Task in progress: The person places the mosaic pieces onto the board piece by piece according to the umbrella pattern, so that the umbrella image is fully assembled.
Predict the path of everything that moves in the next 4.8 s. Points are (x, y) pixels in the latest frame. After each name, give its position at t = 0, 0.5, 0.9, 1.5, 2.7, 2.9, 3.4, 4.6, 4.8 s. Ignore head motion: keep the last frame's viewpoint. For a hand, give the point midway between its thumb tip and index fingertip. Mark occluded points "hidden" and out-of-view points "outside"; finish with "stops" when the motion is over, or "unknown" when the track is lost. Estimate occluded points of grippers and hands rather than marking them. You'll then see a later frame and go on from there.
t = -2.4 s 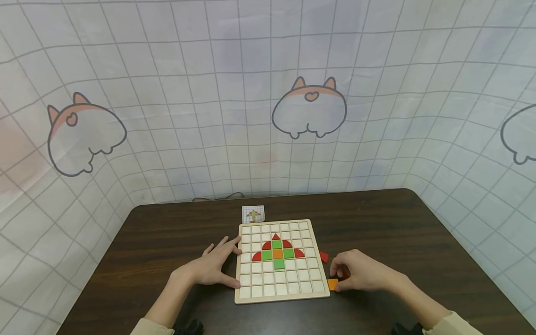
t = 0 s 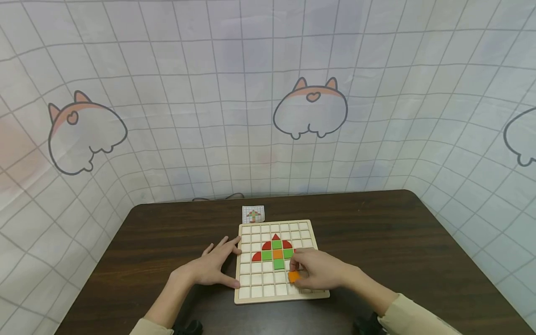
orange square tile: (294, 276) (283, 274) stops
right hand: (292, 273) (282, 271) (279, 270) (280, 272) (302, 259) (315, 257) (336, 262) (336, 273) (332, 272)

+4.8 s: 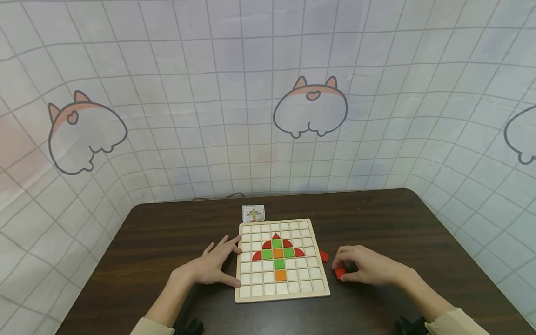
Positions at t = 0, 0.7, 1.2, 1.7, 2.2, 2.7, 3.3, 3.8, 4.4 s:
red quarter-circle tile: (340, 273) (309, 278) (292, 287) (284, 290) stops
right hand: (332, 271) (304, 276) (287, 283) (280, 287) (283, 284) (281, 283) (299, 267) (319, 254) (323, 253)

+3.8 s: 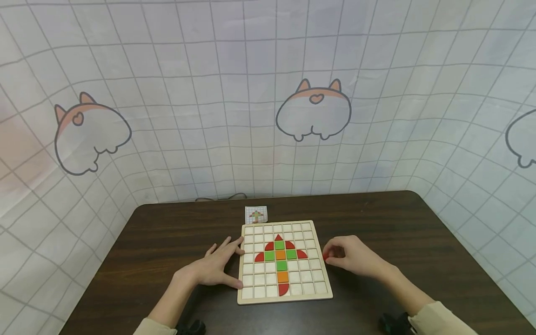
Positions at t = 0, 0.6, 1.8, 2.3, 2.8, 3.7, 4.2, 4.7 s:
red quarter-circle tile: (327, 257) (329, 257) (322, 251) (306, 258) (294, 269) (277, 285) (274, 288) (273, 289)
right hand: (321, 256) (326, 255) (319, 250) (305, 257) (293, 266) (277, 283) (275, 285) (274, 286)

